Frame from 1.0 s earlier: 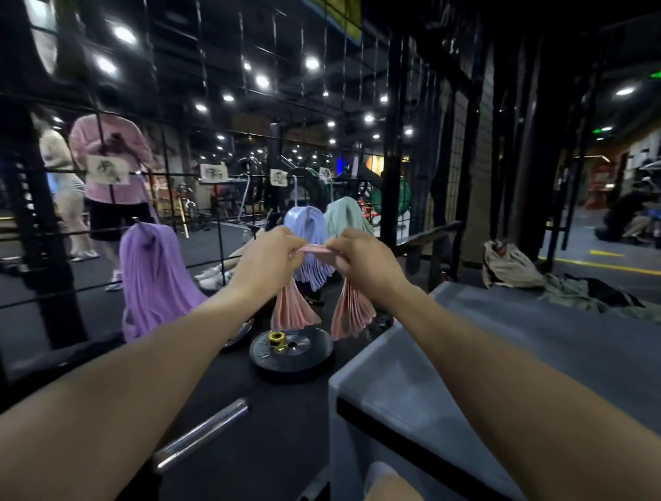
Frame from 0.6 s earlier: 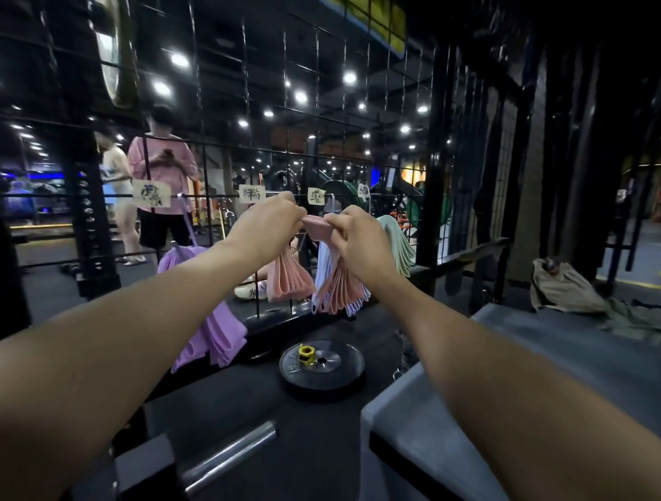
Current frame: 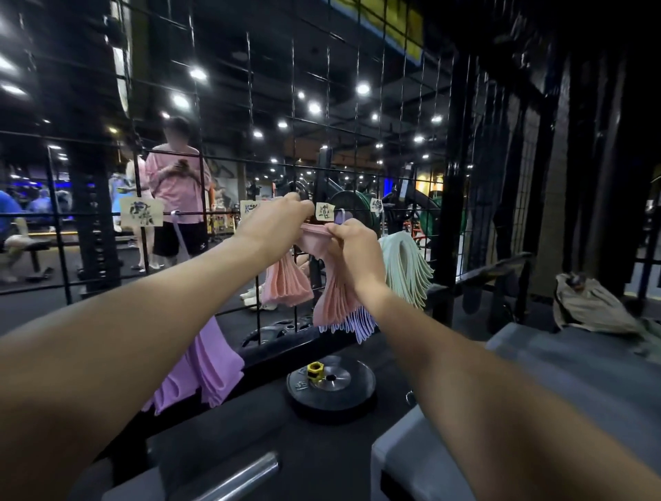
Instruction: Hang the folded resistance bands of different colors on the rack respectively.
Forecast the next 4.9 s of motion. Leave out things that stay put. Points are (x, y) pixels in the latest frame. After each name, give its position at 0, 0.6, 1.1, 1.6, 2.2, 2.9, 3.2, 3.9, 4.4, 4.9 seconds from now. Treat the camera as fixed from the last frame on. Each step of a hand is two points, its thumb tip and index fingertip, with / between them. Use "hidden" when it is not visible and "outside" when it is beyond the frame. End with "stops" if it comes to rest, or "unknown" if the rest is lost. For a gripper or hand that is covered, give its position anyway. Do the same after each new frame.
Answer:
bundle of pink resistance bands: (313, 263) (319, 259) (326, 250) (315, 263) (315, 282) (302, 287) (297, 278) (294, 286) (291, 287) (298, 283)
left hand: (299, 227)/(306, 220) (307, 222)/(310, 221) (316, 212)/(320, 213) (304, 226)/(309, 234) (307, 242)/(306, 250) (294, 249)/(296, 241) (284, 238)/(290, 243) (290, 242)/(293, 237) (284, 242)/(285, 241) (294, 237)/(295, 235)
right hand: (330, 234)/(325, 235) (344, 231)/(330, 227) (347, 221)/(338, 209) (335, 236)/(322, 230) (326, 253)/(320, 256) (304, 247)/(307, 252) (307, 241)/(298, 236) (285, 257)/(289, 265) (289, 259)/(296, 265) (302, 247)/(303, 251)

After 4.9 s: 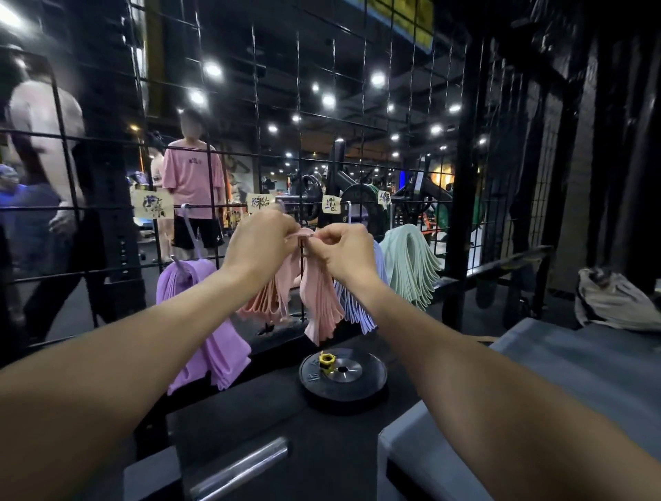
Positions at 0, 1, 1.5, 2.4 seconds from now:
bundle of pink resistance bands: (303, 274) (298, 280) (297, 285) (301, 293)
left hand: (298, 229)/(300, 227) (291, 250)/(291, 250) (289, 256)/(289, 250) (284, 311)/(294, 272)
right hand: (306, 238)/(307, 243) (305, 251)/(306, 254) (310, 254)/(300, 246) (320, 314)/(309, 295)

